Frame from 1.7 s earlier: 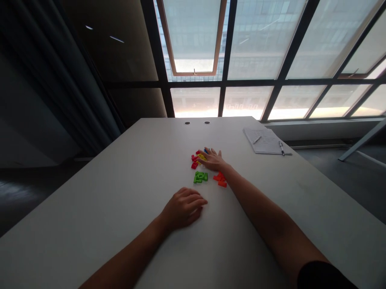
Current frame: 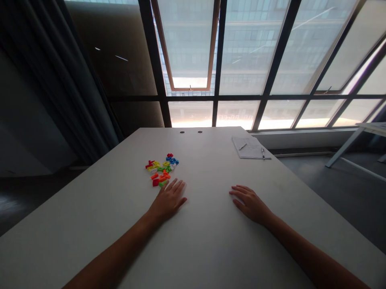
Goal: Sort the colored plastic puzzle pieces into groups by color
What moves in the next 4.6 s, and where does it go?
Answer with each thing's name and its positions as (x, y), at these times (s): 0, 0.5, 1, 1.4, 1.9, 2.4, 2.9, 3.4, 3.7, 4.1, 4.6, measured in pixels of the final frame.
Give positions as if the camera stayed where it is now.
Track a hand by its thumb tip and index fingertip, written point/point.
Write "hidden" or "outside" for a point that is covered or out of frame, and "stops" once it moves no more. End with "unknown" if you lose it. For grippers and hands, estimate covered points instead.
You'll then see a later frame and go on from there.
pile of colored puzzle pieces: (162, 169) (162, 169) (162, 169) (162, 169) (162, 169) (162, 169) (162, 169) (164, 170) (165, 171) (168, 179) (184, 210)
left hand: (185, 197)/(185, 184) (190, 210)/(197, 207) (198, 218)/(198, 194) (197, 218)/(198, 194) (198, 218)/(198, 194) (198, 217)/(198, 195) (178, 174)/(180, 174) (176, 157)/(170, 155) (178, 161)/(173, 157) (182, 172)/(180, 165) (196, 191)/(196, 191)
right hand: (234, 200)/(229, 193) (230, 201)/(222, 195) (209, 216)/(209, 192) unknown

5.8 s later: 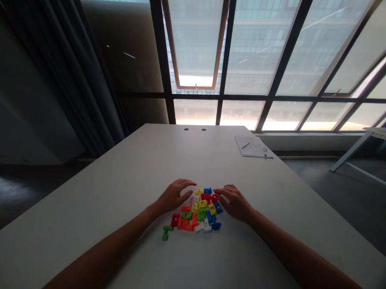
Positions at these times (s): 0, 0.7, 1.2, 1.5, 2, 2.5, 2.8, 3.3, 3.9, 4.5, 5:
blue puzzle piece: (207, 191) (208, 185) (208, 178) (217, 177) (215, 173) (230, 155) stops
blue puzzle piece: (218, 207) (218, 207) (218, 207) (218, 207) (218, 207) (218, 207) (218, 207) (218, 207) (218, 207) (224, 201) (234, 163)
left hand: (192, 192)/(196, 187) (179, 189)/(182, 190) stops
right hand: (218, 197)/(212, 192) (212, 184)/(209, 183) (212, 183)/(205, 180) (220, 174)/(219, 178) (220, 178)/(216, 177) (229, 162)/(231, 157) (228, 159)/(230, 154) (229, 159)/(232, 153) (230, 186)/(226, 180) (230, 209)/(225, 208) (234, 172)/(235, 163)

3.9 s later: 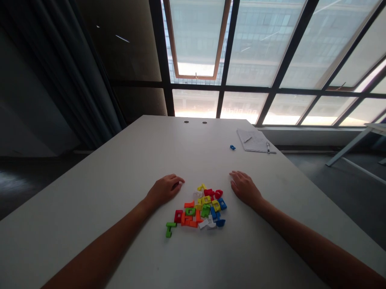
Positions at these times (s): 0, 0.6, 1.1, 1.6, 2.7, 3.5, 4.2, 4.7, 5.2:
blue puzzle piece: (222, 204) (228, 197) (237, 158) (237, 147) stops
blue puzzle piece: (220, 223) (220, 223) (220, 223) (220, 223) (220, 223) (233, 184) (228, 153) (230, 150) (231, 150)
right hand: (232, 182)/(229, 175) (233, 205)/(228, 203) (237, 167)/(238, 158) (233, 152)/(240, 145) (234, 215)/(228, 207) (237, 188)/(231, 186) (228, 158)/(228, 152) (230, 156)/(231, 151) (232, 188)/(226, 182)

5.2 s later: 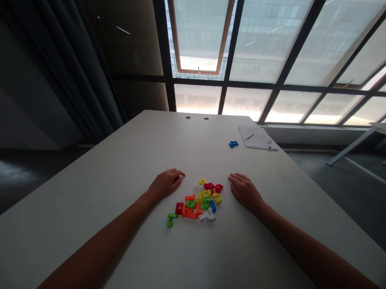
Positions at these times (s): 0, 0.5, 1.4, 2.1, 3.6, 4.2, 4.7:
blue puzzle piece: (213, 206) (212, 204) (240, 156) (236, 145) stops
yellow puzzle piece: (217, 198) (217, 198) (217, 198) (217, 198) (232, 182) (219, 148) (218, 146)
right hand: (231, 183)/(226, 177) (219, 220)/(211, 214) (239, 161)/(239, 154) (234, 151)/(238, 143) (236, 188)/(229, 183) (216, 154)/(218, 147) (214, 152)/(216, 142)

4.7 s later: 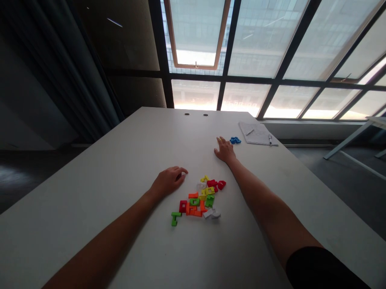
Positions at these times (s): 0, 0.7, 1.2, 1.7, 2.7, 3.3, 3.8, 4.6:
yellow puzzle piece: (204, 179) (204, 170) (222, 149) (222, 146) (222, 140) (222, 141) (217, 140) (217, 140)
right hand: (215, 149)/(216, 138) (210, 171)/(204, 169) (221, 155)/(222, 148) (221, 147)/(225, 143) (227, 145)/(228, 133) (225, 147)/(227, 135) (224, 147)/(226, 135) (219, 148)/(221, 137)

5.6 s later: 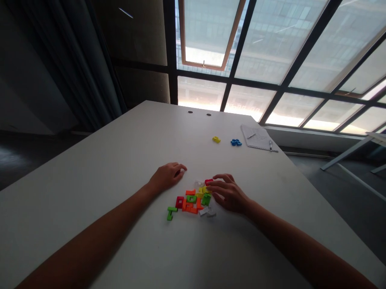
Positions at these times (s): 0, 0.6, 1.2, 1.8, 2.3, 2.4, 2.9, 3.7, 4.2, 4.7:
yellow puzzle piece: (205, 189) (220, 168) (223, 142) stops
red puzzle piece: (220, 184) (220, 184) (220, 184) (220, 184) (220, 184) (220, 184) (224, 171) (202, 138) stops
right hand: (213, 194)/(206, 191) (222, 172)/(221, 169) (223, 146)/(222, 143) (223, 155)/(221, 146) (219, 188)/(214, 183) (219, 189)/(215, 180) (224, 171)/(221, 170) (199, 144)/(199, 140) (211, 165)/(206, 162) (215, 191)/(211, 187)

